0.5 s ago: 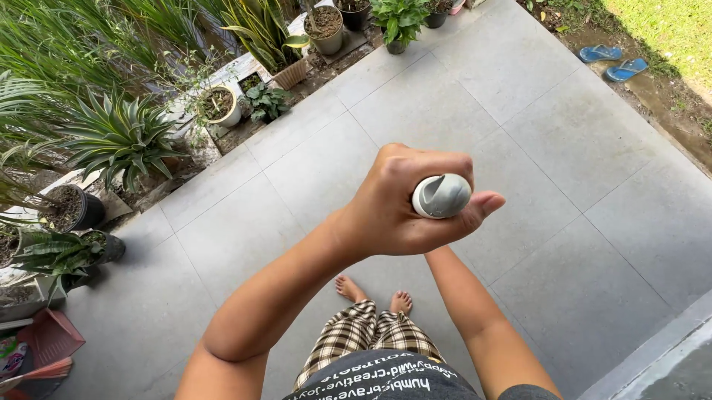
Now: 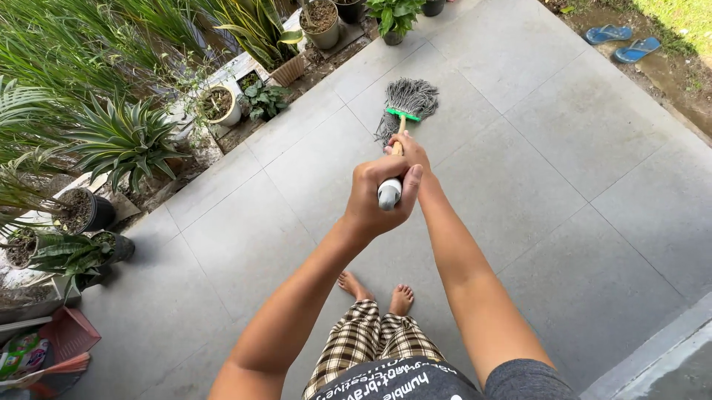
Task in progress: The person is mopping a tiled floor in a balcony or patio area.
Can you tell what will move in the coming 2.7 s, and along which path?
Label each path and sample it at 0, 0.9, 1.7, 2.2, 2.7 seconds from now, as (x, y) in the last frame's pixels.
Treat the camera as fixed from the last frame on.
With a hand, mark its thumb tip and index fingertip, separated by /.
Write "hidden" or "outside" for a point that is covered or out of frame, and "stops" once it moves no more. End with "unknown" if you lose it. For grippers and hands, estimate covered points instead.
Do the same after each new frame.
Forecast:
string mop with wooden handle: (398, 146) (423, 212) (340, 319) (332, 330) (362, 221)
left hand: (416, 170)/(404, 186) (483, 197)/(441, 220) (374, 337)/(322, 361) (358, 360)/(306, 375) (369, 308)/(346, 314)
right hand: (389, 149)/(389, 147) (403, 182)/(401, 199) (357, 259)/(362, 280) (321, 273)/(324, 270) (361, 206)/(368, 200)

